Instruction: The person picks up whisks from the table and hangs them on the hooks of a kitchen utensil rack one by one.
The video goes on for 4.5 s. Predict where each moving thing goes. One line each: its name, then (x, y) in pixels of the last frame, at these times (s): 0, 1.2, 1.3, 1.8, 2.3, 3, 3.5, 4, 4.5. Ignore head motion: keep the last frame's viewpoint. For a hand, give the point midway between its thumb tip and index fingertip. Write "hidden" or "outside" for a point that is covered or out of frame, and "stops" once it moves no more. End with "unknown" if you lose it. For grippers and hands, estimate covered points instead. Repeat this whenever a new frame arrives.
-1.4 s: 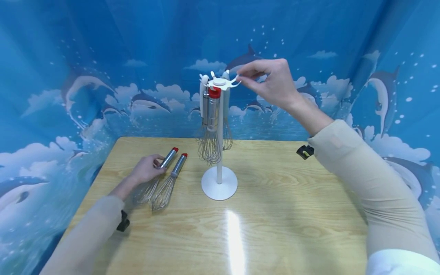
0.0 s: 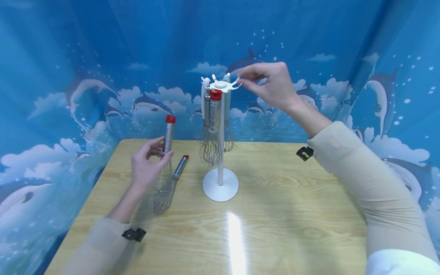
steel whisk with red cap: (166, 158) (209, 144) (214, 142) (225, 138) (229, 139) (231, 141) (229, 142) (223, 138) (220, 136)
left hand: (167, 145) (209, 134) (213, 132) (226, 126) (231, 126) (233, 128) (231, 129) (225, 129) (223, 130)

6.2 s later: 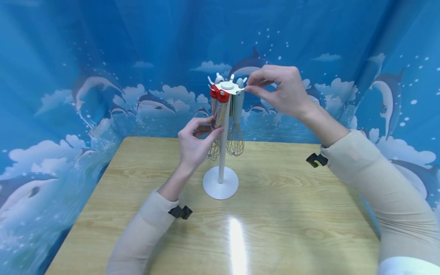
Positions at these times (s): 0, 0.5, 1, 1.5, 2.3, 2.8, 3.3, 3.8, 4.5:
left hand: (218, 124) (215, 130) (194, 134) (186, 145) (182, 164) (181, 168) (181, 168) (179, 165) (178, 158)

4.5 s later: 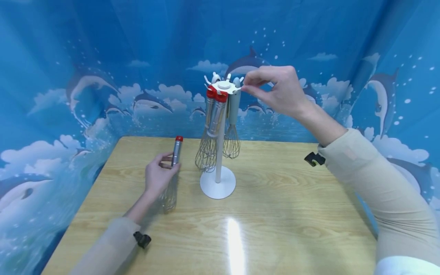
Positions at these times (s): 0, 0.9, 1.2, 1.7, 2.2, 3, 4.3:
steel whisk with red cap: (173, 170) (179, 166) (185, 165) (206, 154) (225, 143) (233, 142) (237, 143)
left hand: (175, 158) (180, 155) (185, 154) (208, 144) (229, 130) (237, 127) (240, 125)

